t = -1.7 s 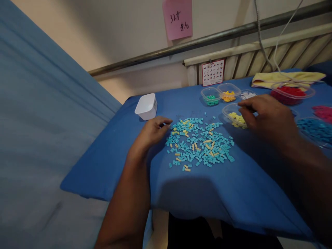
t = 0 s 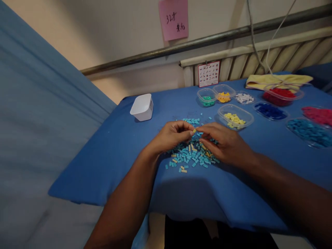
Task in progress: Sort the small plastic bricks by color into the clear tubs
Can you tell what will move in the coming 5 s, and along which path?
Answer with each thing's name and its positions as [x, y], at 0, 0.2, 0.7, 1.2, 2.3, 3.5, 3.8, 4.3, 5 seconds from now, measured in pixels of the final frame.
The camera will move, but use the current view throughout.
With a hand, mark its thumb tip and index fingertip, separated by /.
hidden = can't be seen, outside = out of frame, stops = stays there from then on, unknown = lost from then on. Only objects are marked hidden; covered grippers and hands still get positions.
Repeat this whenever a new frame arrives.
small pale yellow brick: [194, 131] [202, 132] [200, 134] [214, 121] hidden hidden hidden hidden hidden
left hand: [194, 134]/[193, 133] [205, 134]/[202, 132] [205, 128]/[201, 124] [177, 122]/[179, 118] [173, 137]/[176, 140] [180, 132]/[185, 131] [180, 136]/[184, 136] [181, 139]/[184, 138] [201, 136]/[204, 133]
right hand: [204, 139]/[194, 132] [206, 135]/[198, 133] [204, 135]/[199, 134] [217, 124]/[214, 123] [213, 132]/[211, 132] [237, 112]/[232, 108] [230, 118]/[225, 112] [208, 137]/[202, 137] [200, 133]/[203, 132]

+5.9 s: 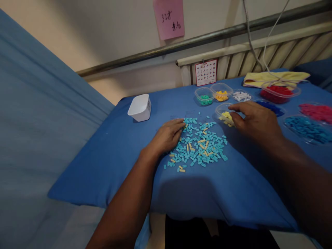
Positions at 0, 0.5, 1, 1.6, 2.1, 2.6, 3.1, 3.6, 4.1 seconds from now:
left hand: [181, 132]/[188, 126] [167, 129]/[172, 126] [167, 129]/[169, 131] [165, 127]/[168, 128] [170, 124]/[172, 125] [175, 126]/[177, 125] [205, 125]/[202, 125] [197, 121]/[197, 124] [181, 129]/[185, 127]
right hand: [232, 113]/[228, 109] [210, 132]/[205, 132] [204, 140]/[202, 141] [204, 141]/[201, 142] [202, 142]/[201, 145] [201, 143]/[200, 146] [204, 133]/[198, 127] [209, 127]/[203, 125] [231, 113]/[228, 110]

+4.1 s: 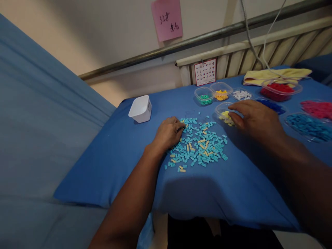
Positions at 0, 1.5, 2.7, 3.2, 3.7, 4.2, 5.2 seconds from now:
left hand: [181, 129]/[185, 127] [181, 124]/[182, 121] [177, 129]/[179, 128] [207, 129]/[207, 130] [174, 117]/[175, 113] [184, 119]/[184, 115] [180, 128]/[181, 125]
right hand: [230, 113]/[227, 109] [224, 116]/[218, 113] [210, 131]/[206, 132] [206, 133]/[198, 129] [232, 111]/[226, 107] [210, 129]/[203, 125] [215, 123]/[210, 122]

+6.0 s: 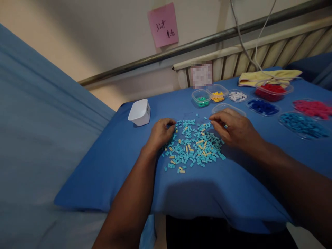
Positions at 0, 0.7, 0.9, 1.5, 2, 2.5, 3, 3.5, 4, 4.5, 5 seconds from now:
clear tub of pale yellow bricks: [229, 110] [229, 110] [229, 110] [229, 110] [229, 110] [229, 110] [225, 114] [222, 116] [196, 114] [177, 108] [179, 106]
pile of turquoise and yellow bricks: [193, 145] [193, 145] [193, 145] [193, 143] [179, 138] [183, 145] [190, 145] [190, 148] stops
left hand: [174, 127]/[177, 124] [178, 133]/[181, 133] [194, 135]/[193, 134] [208, 144]/[210, 129] [214, 157]/[208, 133] [180, 132]/[174, 123] [179, 128]/[176, 122] [172, 123]/[175, 119] [162, 122]/[169, 124] [163, 124]/[171, 130] [161, 123]/[170, 125]
right hand: [213, 124]/[208, 122] [206, 133]/[202, 133] [203, 137]/[199, 135] [225, 116]/[221, 114] [200, 142]/[197, 129] [186, 154]/[187, 135] [211, 127]/[207, 116] [230, 124]/[224, 120] [206, 120]/[205, 118] [187, 115]/[185, 107] [166, 126]/[163, 121]

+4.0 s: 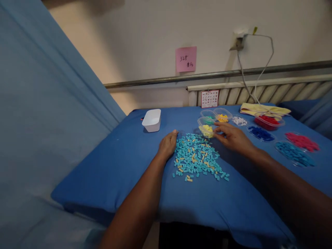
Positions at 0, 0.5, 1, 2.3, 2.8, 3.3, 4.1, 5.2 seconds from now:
white rectangular plastic tub: [152, 120] [152, 120] [152, 120] [232, 136] [235, 134] stops
clear tub of pale yellow bricks: [207, 128] [189, 121] stops
pile of turquoise and yellow bricks: [197, 157] [197, 157] [197, 157] [197, 157] [191, 156] [190, 157] [200, 155] [200, 155]
left hand: [175, 130]/[179, 134] [176, 132]/[180, 139] [174, 131]/[180, 134] [185, 140]/[186, 138] [181, 138]/[184, 136] [182, 139]/[185, 137] [183, 140]/[183, 135] [201, 156]/[206, 154]
right hand: [215, 134]/[213, 133] [196, 128]/[194, 121] [179, 134]/[176, 129] [254, 150]/[246, 145] [204, 181]/[192, 163] [199, 168]/[193, 153] [212, 175]/[207, 174] [213, 178]/[217, 181]

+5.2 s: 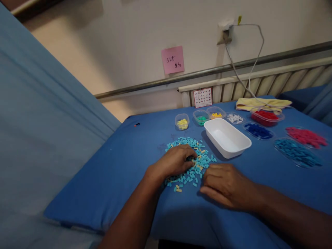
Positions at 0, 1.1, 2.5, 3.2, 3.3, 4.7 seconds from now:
small tan brick: hidden hidden [202, 161] [196, 148] [190, 144] [229, 148]
left hand: [193, 165]/[198, 161] [185, 156]/[190, 156] [203, 158]/[203, 157] [199, 152]/[200, 149] [195, 148]/[195, 146] [165, 138]/[167, 137]
right hand: [202, 192]/[208, 193] [203, 171]/[201, 171] [202, 165]/[202, 161] [202, 165]/[200, 159] [198, 179]/[196, 177] [212, 177]/[208, 176]

